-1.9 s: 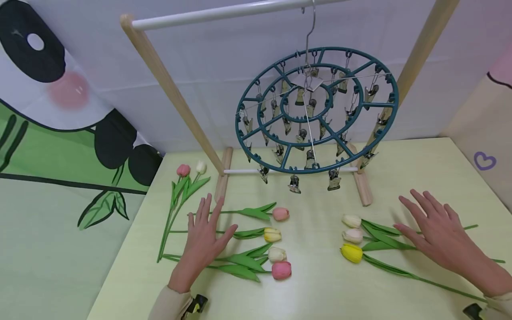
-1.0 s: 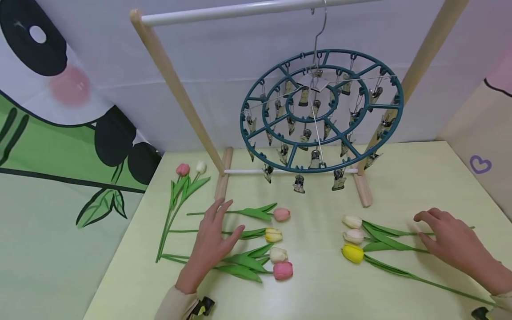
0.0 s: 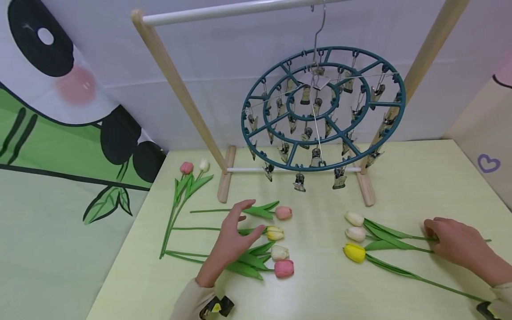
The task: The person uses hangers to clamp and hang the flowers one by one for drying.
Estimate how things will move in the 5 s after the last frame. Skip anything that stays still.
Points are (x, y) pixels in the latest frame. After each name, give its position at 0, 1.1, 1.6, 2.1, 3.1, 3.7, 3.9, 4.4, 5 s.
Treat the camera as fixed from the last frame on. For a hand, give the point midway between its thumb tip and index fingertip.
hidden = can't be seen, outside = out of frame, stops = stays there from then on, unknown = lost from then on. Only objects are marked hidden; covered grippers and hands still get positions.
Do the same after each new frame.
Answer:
white tulip: (398, 234) (401, 222) (398, 217) (390, 218) (377, 220) (368, 220) (363, 220) (357, 220) (351, 221)
left hand: (253, 213) (273, 217) (281, 217) (291, 218) (310, 222) (322, 224) (325, 225) (333, 221) (337, 220)
right hand: (425, 241) (437, 232) (435, 225) (429, 222) (414, 222) (401, 219) (396, 220) (375, 217) (358, 220)

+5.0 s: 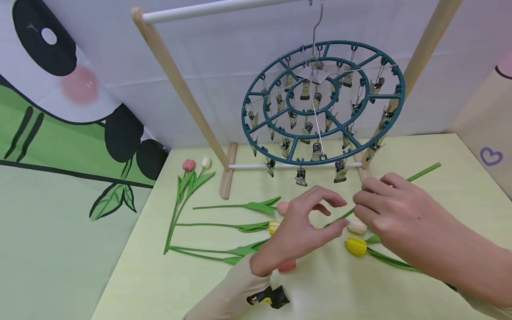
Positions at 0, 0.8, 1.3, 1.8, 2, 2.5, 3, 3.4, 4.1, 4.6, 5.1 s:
white tulip: (350, 212) (341, 207) (325, 207) (319, 207) (317, 208) (315, 207) (313, 207) (313, 207) (312, 205) (314, 206) (319, 201)
left hand: (337, 212) (333, 214) (319, 212) (313, 211) (311, 210) (309, 207) (307, 204) (307, 201) (305, 199) (307, 200) (310, 193)
right hand: (358, 212) (327, 226) unknown

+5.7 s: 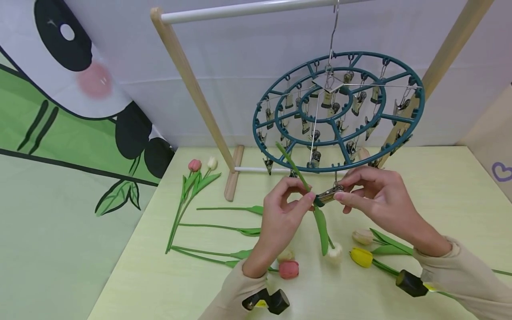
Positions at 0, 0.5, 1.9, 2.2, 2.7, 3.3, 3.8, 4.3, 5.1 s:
white tulip: (314, 204) (321, 205) (296, 195) (286, 191) (285, 187) (303, 179) stops
left hand: (305, 192) (308, 193) (283, 192) (275, 191) (268, 191) (296, 195) (309, 191) (317, 186) (321, 181)
right hand: (331, 193) (329, 192) (356, 213) (365, 219) (372, 223) (396, 223) (404, 222) (413, 220) (427, 226)

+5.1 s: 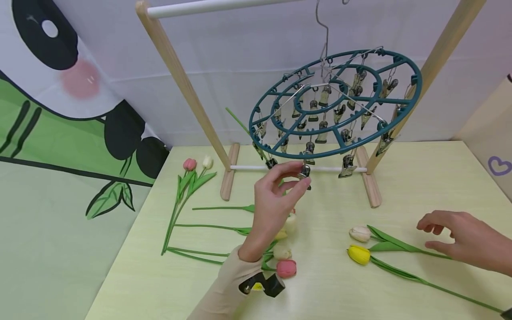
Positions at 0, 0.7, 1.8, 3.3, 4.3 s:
pale pink tulip: (406, 249) (406, 249) (406, 249) (412, 243) (407, 234)
right hand: (413, 240) (422, 247) (437, 255) (445, 253) (441, 243)

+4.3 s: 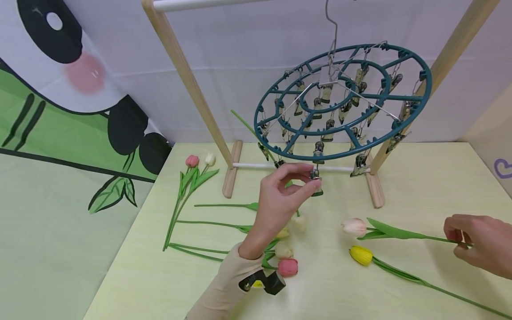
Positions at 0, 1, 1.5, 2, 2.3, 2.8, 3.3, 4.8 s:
pale pink tulip: (413, 236) (403, 237) (401, 231) (397, 230) (394, 232) (392, 229) (388, 231) (364, 230)
left hand: (307, 177) (305, 177) (303, 174) (302, 175) (302, 176) (302, 177) (302, 182) (353, 217)
right hand: (445, 245) (447, 241) (445, 236) (439, 232) (434, 232) (429, 227) (416, 222) (370, 226)

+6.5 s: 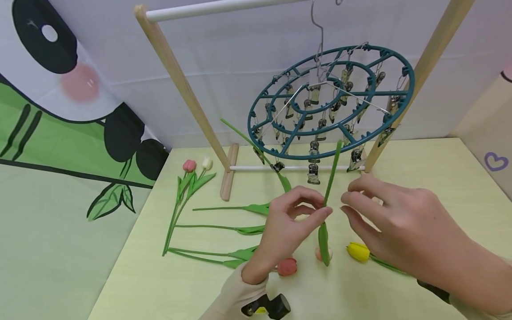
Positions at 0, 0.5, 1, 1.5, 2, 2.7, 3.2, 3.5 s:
pale pink tulip: (325, 209) (311, 204) (305, 200) (301, 195) (294, 188) (295, 186) stops
left hand: (320, 206) (305, 200) (298, 194) (294, 189) (287, 180) stops
right hand: (338, 216) (322, 192) (309, 179) (302, 176) (307, 176) stops

